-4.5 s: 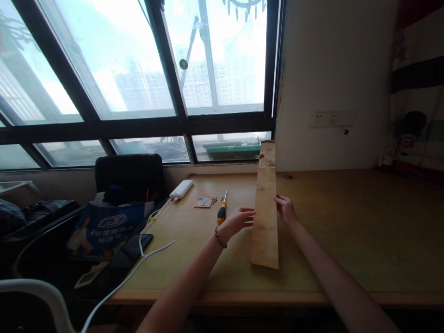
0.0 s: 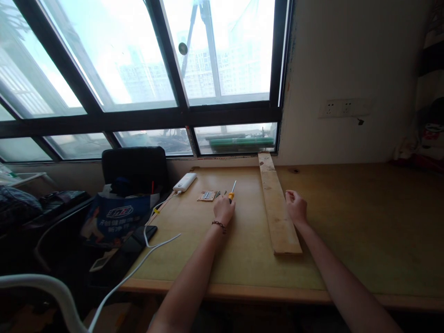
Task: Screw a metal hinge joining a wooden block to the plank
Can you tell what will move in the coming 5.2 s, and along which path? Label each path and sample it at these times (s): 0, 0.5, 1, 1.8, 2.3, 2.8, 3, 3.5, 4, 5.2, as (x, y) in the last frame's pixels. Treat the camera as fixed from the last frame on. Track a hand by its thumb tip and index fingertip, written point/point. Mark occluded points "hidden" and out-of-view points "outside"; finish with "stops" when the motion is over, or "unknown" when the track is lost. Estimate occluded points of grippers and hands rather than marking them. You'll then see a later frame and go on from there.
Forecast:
yellow and black screwdriver: (230, 198) (268, 207) (322, 193) (327, 202) (323, 201) (323, 200) (322, 200) (323, 200) (331, 209) (331, 209)
bunch of metal screws: (217, 193) (217, 193) (217, 193) (217, 193) (220, 193) (223, 193) (223, 193) (225, 194) (234, 189) hidden
left hand: (234, 200)/(231, 199) (269, 213)/(270, 210) (263, 211)/(265, 212) (223, 197)/(223, 197) (226, 194)/(221, 196) (223, 193)/(222, 195) (223, 193)/(222, 195) (224, 195)/(222, 197) (235, 191)/(235, 193) (221, 192)/(219, 192)
right hand: (287, 193)/(285, 192) (266, 203)/(266, 203) (319, 192)/(324, 194) (322, 203)/(329, 203) (321, 199)/(330, 200) (318, 201)/(326, 200) (318, 202)/(325, 202) (320, 201)/(325, 201) (297, 194)/(295, 191) (314, 200)/(316, 202)

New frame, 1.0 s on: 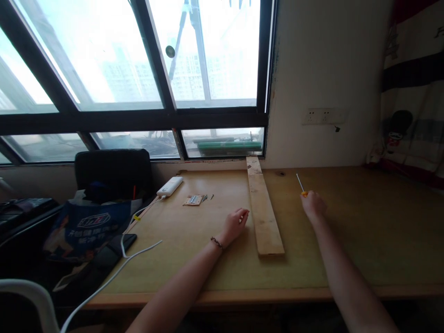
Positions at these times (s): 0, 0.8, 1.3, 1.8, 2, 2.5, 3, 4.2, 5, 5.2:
yellow and black screwdriver: (305, 194) (310, 203) (306, 202) (306, 201) (305, 201) (306, 201) (312, 209) stops
bunch of metal screws: (205, 198) (205, 198) (207, 197) (210, 197) (211, 197) (212, 198) (221, 192) hidden hidden hidden
left hand: (248, 214)/(251, 215) (210, 201)/(211, 201) (214, 198)/(208, 200) (211, 197)/(210, 199) (210, 197)/(210, 199) (211, 199)/(209, 201) (222, 194)/(222, 196) (208, 196)/(206, 196) (206, 200)/(205, 202) (206, 201)/(206, 202)
right hand: (302, 194)/(307, 195) (306, 205)/(312, 204) (304, 200)/(312, 201) (302, 202)/(309, 202) (302, 203)/(308, 203) (303, 202)/(308, 202) (281, 196)/(280, 194) (297, 201)/(299, 204) (296, 205)/(298, 207) (299, 206)/(299, 207)

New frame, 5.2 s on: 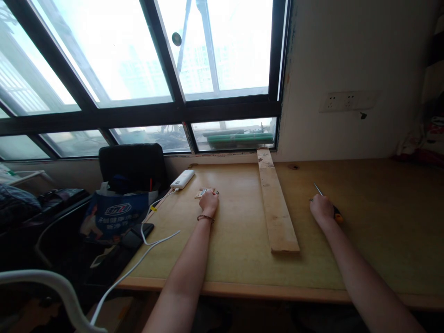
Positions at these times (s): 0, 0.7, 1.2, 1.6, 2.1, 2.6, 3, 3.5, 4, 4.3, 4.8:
few metal screws: hidden (240, 187) (272, 201) (277, 200) (304, 201) (305, 201) hidden hidden hidden hidden hidden
left hand: (216, 194)/(216, 195) (241, 190)/(240, 196) (272, 204)/(273, 208) (271, 204)/(274, 205) (258, 197)/(257, 199) (259, 199)/(259, 201) (260, 199)/(259, 201) (260, 199)/(260, 202) (260, 200)/(260, 202) (250, 196)/(250, 198) (224, 198)/(218, 191)
right hand: (314, 201)/(314, 202) (282, 198)/(280, 200) (274, 205)/(270, 202) (279, 200)/(277, 199) (305, 202)/(305, 203) (306, 201)/(308, 203) (306, 200)/(309, 203) (310, 199)/(312, 202) (306, 199)/(308, 200) (289, 198)/(287, 199) (292, 199)/(292, 203)

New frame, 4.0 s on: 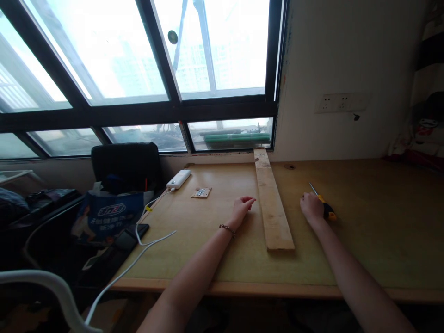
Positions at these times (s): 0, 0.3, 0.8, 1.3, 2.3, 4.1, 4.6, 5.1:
small wooden block: (201, 192) (201, 192) (201, 192) (202, 194) (221, 194) (222, 191) (220, 184) (226, 184)
metal hinge: (203, 191) (203, 191) (203, 191) (203, 192) (222, 193) hidden (236, 187) (235, 190)
left hand: (256, 199)/(256, 202) (246, 196)/(246, 198) (220, 198)/(215, 191) (221, 196)/(215, 194) (224, 198)/(217, 187) (225, 201)/(218, 187) (225, 195)/(210, 183) (233, 199)/(223, 187)
right hand: (302, 198)/(303, 199) (285, 197)/(283, 198) (288, 198)/(287, 202) (290, 195)/(290, 196) (285, 198)/(283, 198) unknown

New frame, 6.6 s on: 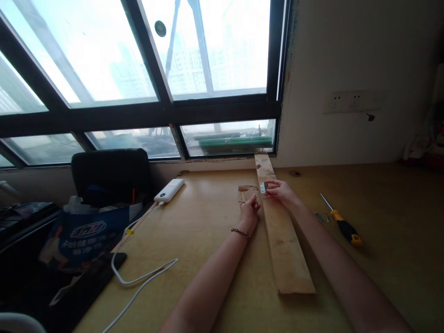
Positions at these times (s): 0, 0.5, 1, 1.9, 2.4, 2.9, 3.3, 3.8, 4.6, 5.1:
right hand: (267, 192)/(264, 183) (262, 195)/(262, 190) (261, 194)/(262, 190) (262, 193)/(261, 190) (261, 194)/(261, 190) (286, 194)/(283, 189) (332, 209)/(328, 211) (330, 213)/(326, 215) (328, 213)/(327, 211) (323, 213)/(322, 214)

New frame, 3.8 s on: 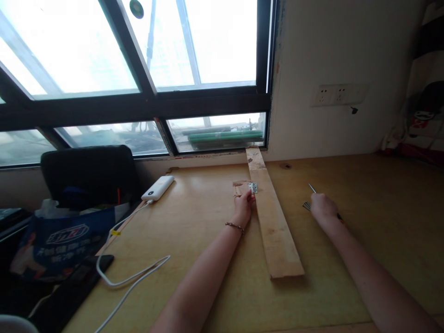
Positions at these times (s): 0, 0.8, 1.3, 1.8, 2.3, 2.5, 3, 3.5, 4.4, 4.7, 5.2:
single metal screw: hidden hidden hidden (309, 199) (259, 180) (252, 183) stops
right hand: (317, 202)/(314, 203) (316, 202)/(315, 200) (311, 202)/(310, 203) (311, 200)/(309, 199) (259, 179)/(261, 179) (251, 181)/(253, 180) (252, 182)/(252, 182) stops

